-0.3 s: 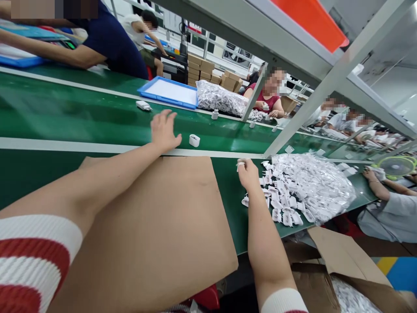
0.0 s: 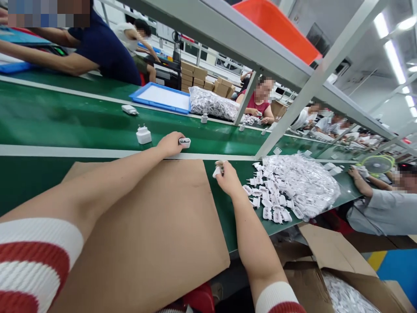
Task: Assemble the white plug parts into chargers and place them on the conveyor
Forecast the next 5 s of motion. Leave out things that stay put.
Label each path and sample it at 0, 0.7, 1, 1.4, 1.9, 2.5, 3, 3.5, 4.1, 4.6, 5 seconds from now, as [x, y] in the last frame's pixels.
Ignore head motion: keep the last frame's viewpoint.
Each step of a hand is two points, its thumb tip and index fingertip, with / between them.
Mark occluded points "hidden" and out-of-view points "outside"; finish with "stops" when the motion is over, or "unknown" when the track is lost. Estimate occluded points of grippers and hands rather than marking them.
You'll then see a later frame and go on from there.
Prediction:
white charger body: [185, 143] [179, 190] [172, 187] [166, 188] [167, 187] [189, 192] [225, 199] [253, 192] [252, 176] [221, 170] [240, 182]
white two-pin plug cap: [217, 171] [201, 175] [196, 181] [195, 183] [195, 182] hidden hidden hidden hidden hidden hidden
left hand: [188, 148]/[186, 142] [197, 191]/[193, 187] [196, 191]/[192, 188] [195, 191]/[191, 188] [196, 191]/[191, 188] [195, 191]/[193, 189] [196, 189]/[192, 184] [202, 181]/[199, 179] [201, 176]/[201, 158] [198, 177]/[202, 162] [200, 172]/[194, 164]
right hand: [218, 173]/[213, 165] [198, 176]/[200, 170] [198, 182]/[188, 180] [198, 183]/[186, 180] [200, 183]/[188, 179] [198, 188]/[187, 181] [194, 186]/[188, 173] [195, 185]/[194, 167] [201, 180]/[203, 160] stops

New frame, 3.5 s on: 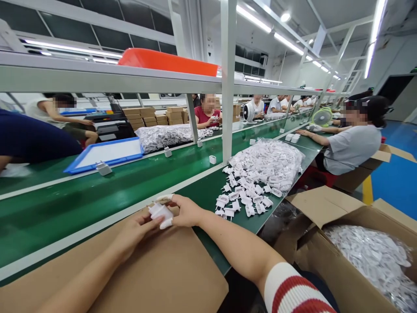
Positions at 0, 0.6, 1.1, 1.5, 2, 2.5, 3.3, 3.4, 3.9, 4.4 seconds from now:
white charger body: [162, 217] [141, 208] [112, 217] [123, 222] [104, 196] [62, 207] stops
white charger body: [212, 159] [212, 159] [212, 159] [212, 159] [212, 159] [212, 159] [161, 175] [154, 180] [135, 235] [126, 236]
white two-pin plug cap: hidden hidden hidden hidden hidden [200, 189] [180, 198] [184, 190] [173, 208] [166, 218]
left hand: [166, 217]/[167, 216] [159, 214]/[157, 195] [154, 217]/[155, 200] [156, 211]/[152, 205] [126, 192]/[112, 189] [126, 185]/[102, 178] [170, 178]/[167, 172] [165, 183]/[162, 174] [169, 227]/[165, 214] [166, 225]/[164, 224]
right hand: [163, 225]/[154, 207] [162, 217]/[158, 196] [154, 220]/[153, 198] [160, 216]/[160, 194] [217, 192]/[217, 183] [206, 190]/[200, 183] [176, 199]/[178, 197] [175, 189]/[181, 191] [165, 210]/[167, 200] [170, 216]/[159, 219]

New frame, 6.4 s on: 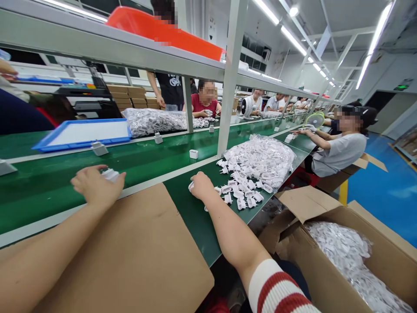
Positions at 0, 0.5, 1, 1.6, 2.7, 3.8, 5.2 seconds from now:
white charger body: [111, 176] [64, 192] [64, 192] [64, 192] [64, 192] [64, 192] hidden
white charger body: [194, 154] [194, 154] [194, 154] [194, 154] [150, 196] [130, 215] [148, 208]
white two-pin plug cap: [192, 186] [175, 189] [173, 197] [170, 201] [173, 182] [155, 203] hidden
left hand: [126, 172]/[109, 170] [170, 205]/[161, 192] [167, 204]/[162, 192] [155, 193]/[157, 188] [161, 198]/[156, 194] [154, 213]/[155, 210] [157, 208]/[156, 202]
right hand: [194, 189]/[191, 181] [177, 190]/[173, 187] [176, 198]/[173, 193] [172, 204]/[168, 200] [173, 185]/[170, 182] [162, 204]/[149, 207] [153, 203]/[153, 186]

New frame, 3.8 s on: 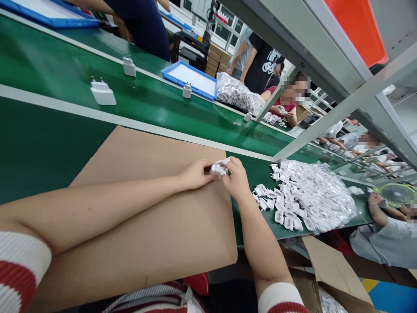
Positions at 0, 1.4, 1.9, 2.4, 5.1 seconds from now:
white charger body: [217, 170] [222, 171] [216, 156] [209, 140] [209, 140]
right hand: [226, 174]/[217, 169] [220, 168]/[226, 154] [224, 167]/[225, 175] unknown

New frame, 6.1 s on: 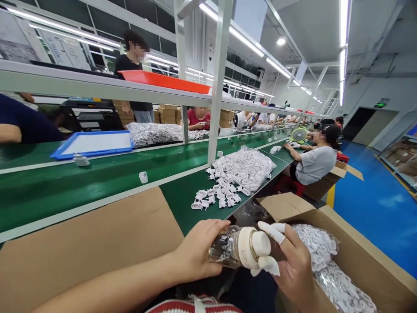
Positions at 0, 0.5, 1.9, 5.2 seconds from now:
white charger body: [143, 177] [143, 177] [94, 184] [153, 207]
clear water bottle with cream lid: [235, 247] [197, 244] [34, 258] [179, 214]
left hand: [218, 262]/[230, 225] [181, 264]/[199, 228] [40, 272]/[34, 238] [161, 161]/[169, 128]
right hand: [259, 260]/[259, 225] [216, 233]/[204, 215] [88, 193]/[97, 182] unknown

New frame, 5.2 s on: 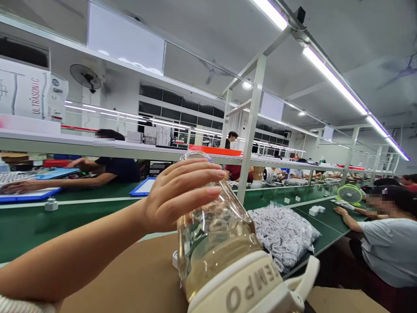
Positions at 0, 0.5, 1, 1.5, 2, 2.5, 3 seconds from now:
clear water bottle with cream lid: [218, 243] [198, 277] [203, 293] [206, 305] outside outside outside
left hand: [213, 210]/[221, 195] [193, 263]/[204, 228] outside/[211, 261] outside/[213, 283] outside/[211, 312] outside/[234, 306] outside/[255, 311]

